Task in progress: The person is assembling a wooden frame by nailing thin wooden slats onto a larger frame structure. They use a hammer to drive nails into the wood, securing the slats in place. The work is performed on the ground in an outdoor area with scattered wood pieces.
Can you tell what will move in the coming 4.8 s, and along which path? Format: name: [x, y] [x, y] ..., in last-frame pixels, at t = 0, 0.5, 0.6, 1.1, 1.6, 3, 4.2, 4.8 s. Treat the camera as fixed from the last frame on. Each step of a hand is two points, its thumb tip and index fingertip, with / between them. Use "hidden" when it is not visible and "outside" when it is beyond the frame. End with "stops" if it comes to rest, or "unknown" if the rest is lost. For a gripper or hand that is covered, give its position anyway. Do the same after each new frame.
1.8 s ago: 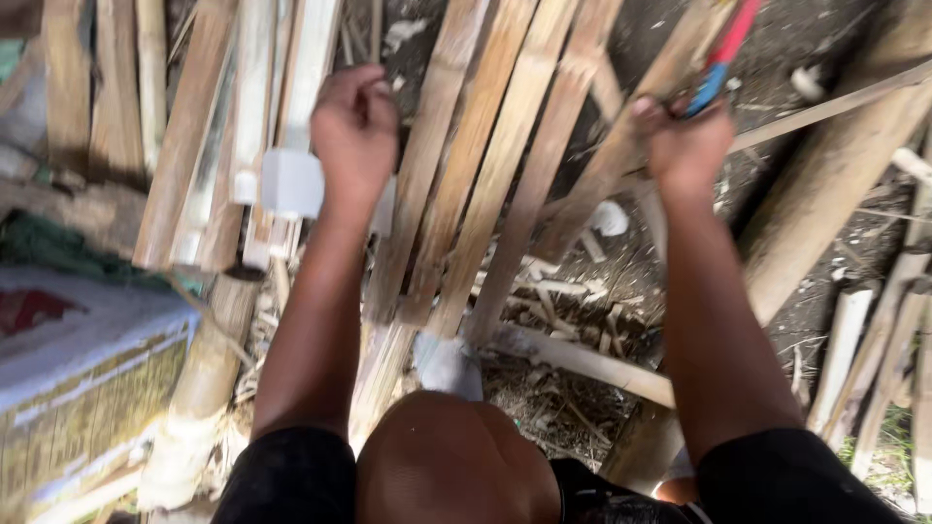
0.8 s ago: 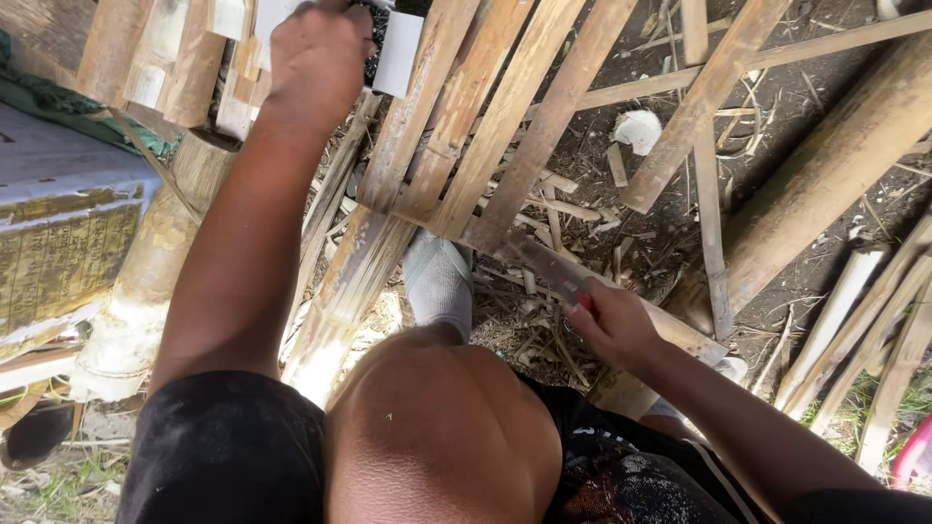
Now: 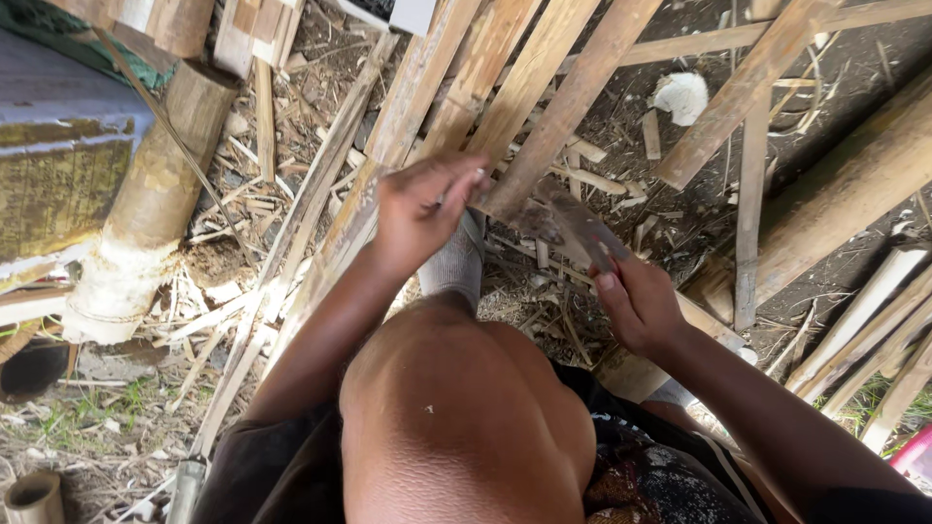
red-handled claw hammer: [597, 255] [596, 255] [606, 272] [576, 268] [598, 245] [678, 404] [546, 248] [659, 180]
left hand: [474, 165]/[490, 162] [505, 208]/[512, 194] [507, 208]/[513, 194] [506, 209]/[510, 194] [498, 222]/[468, 193] [497, 214]/[466, 189] [477, 221]/[463, 184] [436, 163]/[440, 158]
right hand: [607, 277]/[597, 272] [605, 289]/[589, 282] [612, 299]/[588, 284] [581, 299]/[577, 280] [598, 268]/[595, 277] [608, 344]/[584, 325] [562, 307]/[572, 305] [675, 235]/[628, 252]

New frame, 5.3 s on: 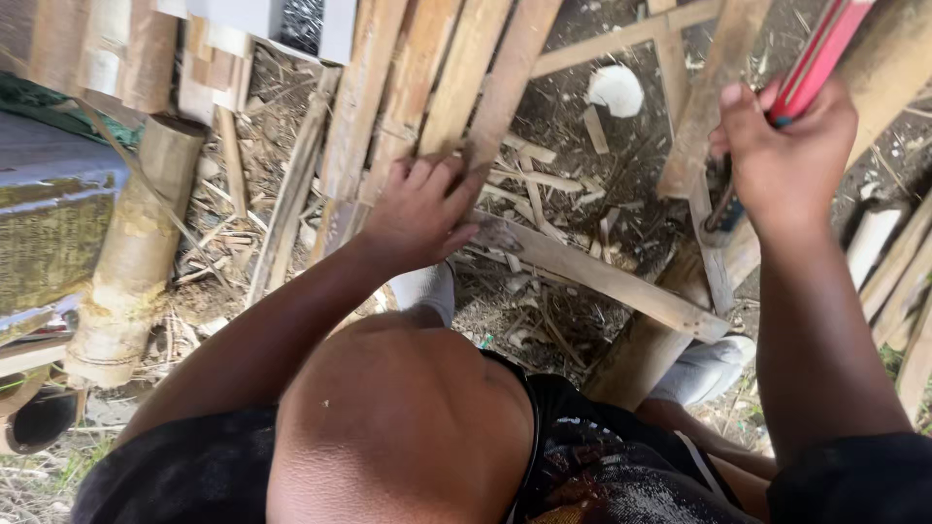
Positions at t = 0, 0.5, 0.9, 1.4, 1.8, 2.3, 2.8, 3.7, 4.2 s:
red-handled claw hammer: [813, 70] [661, 4] outside outside outside [662, 1] outside outside outside
orange-brown bamboo slat: hidden outside outside outside outside [593, 10] [571, 76] [560, 20] [560, 20]
bamboo slat with yellow patch: [721, 80] [721, 80] [721, 80] [721, 80] [721, 80] [721, 80] [721, 80] outside outside
left hand: [474, 224]/[477, 160] outside outside outside outside [514, 163]/[486, 182] outside outside outside
right hand: [737, 79]/[763, 94] [597, 66]/[603, 91] [536, 30]/[546, 55] outside [688, 12]/[706, 10] [584, 40]/[618, 44] [610, 14]/[649, 26] outside outside

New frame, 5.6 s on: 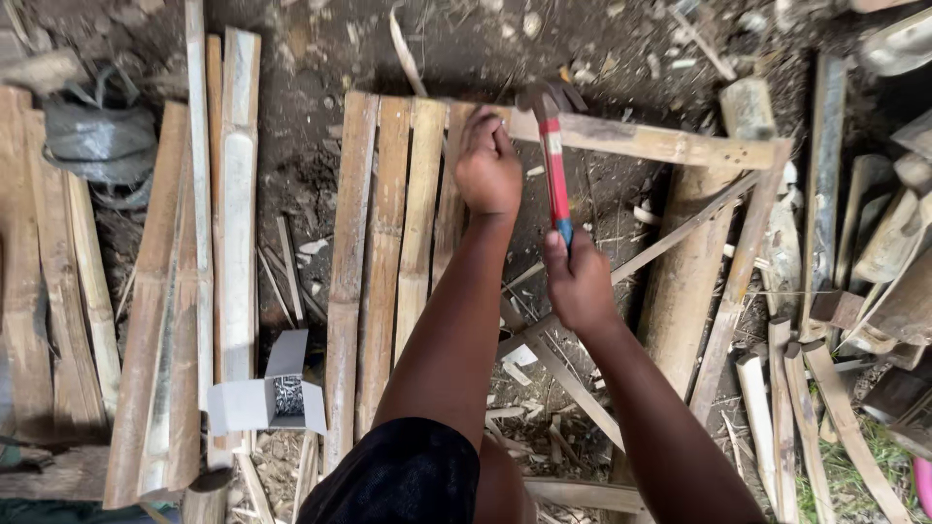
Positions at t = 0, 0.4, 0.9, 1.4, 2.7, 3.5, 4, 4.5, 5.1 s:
red-handled claw hammer: [556, 172] [583, 269] [577, 243] [634, 253] [535, 193] [541, 183] [622, 253] [567, 348] [559, 313]
slatted bamboo frame: [517, 298] [517, 298] [517, 298] [517, 298] [517, 298] [517, 298] [517, 298] [481, 284] [436, 313]
orange-brown bamboo slat: [495, 262] [470, 304] stops
left hand: [498, 118]/[498, 110] [505, 187]/[465, 167] [505, 184]/[472, 167] [504, 187]/[470, 163] [505, 186]/[469, 165] [495, 187]/[457, 164] [439, 221]/[421, 194] [337, 495]/[327, 508] [307, 477]/[301, 468]
right hand: [554, 232]/[559, 249] [570, 324]/[566, 332] [558, 307]/[552, 305] [567, 301]/[553, 293] [531, 266]/[532, 278] [536, 246]/[538, 261] [585, 325]/[588, 316] [558, 399]/[572, 377] [538, 344]/[556, 339]

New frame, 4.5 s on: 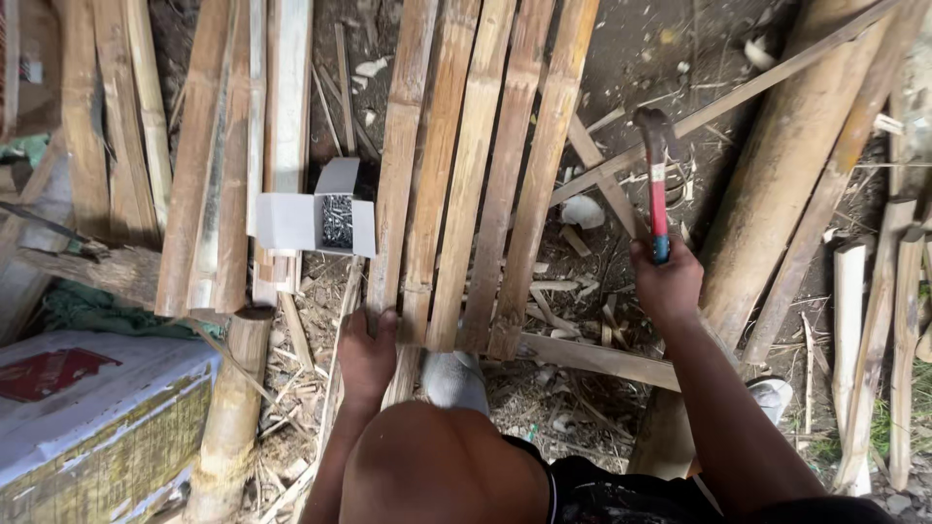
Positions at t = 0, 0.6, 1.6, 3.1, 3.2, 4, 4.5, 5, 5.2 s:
red-handled claw hammer: [657, 192] [660, 139] [567, 337] [587, 332] [567, 315] [589, 306] [564, 320] [571, 310] [680, 461]
slatted bamboo frame: [553, 146] [483, 162] [495, 247] stops
left hand: [393, 313]/[381, 326] [366, 284]/[360, 278] [339, 235]/[338, 228] [510, 264]/[507, 259] [510, 262]/[509, 257] [512, 287]/[484, 254] [507, 277]/[478, 257] [508, 279]/[480, 259] [504, 283]/[477, 265]
right hand: [637, 248]/[655, 228] [626, 179]/[649, 174] [569, 354]/[585, 353] [582, 358]/[577, 344] [579, 351]/[584, 347] [587, 342]/[590, 349] [566, 350]/[573, 347] [584, 351]/[582, 352] [579, 391]/[569, 374]

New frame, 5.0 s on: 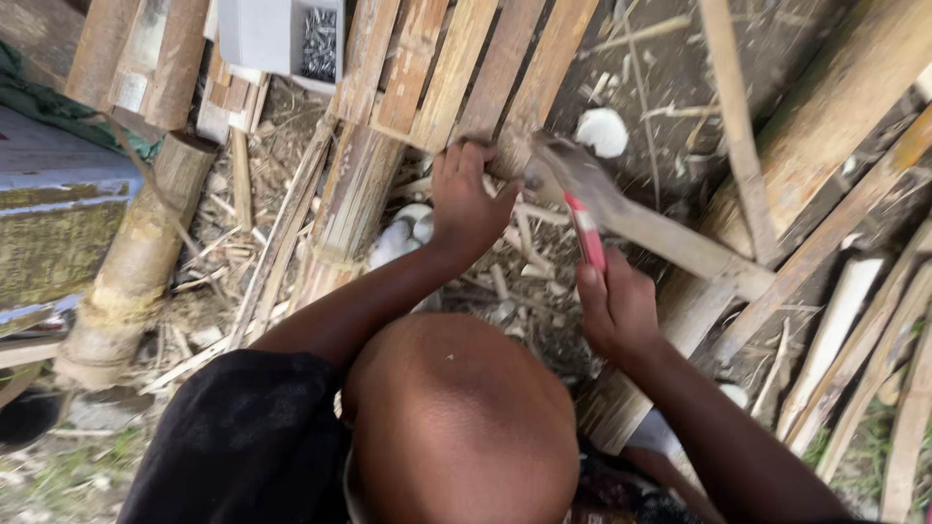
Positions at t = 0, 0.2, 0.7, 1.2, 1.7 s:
red-handled claw hammer: [585, 230] [693, 397] [575, 233] [622, 225] [701, 290]
left hand: [519, 184]/[491, 153] [514, 187]/[487, 159] [516, 191]/[486, 158] [483, 193]/[497, 149] [482, 216]/[494, 170]
right hand: [594, 276]/[586, 279] [589, 315]/[575, 298] [582, 267]/[578, 260] [623, 268]/[603, 269] [644, 315]/[619, 309]

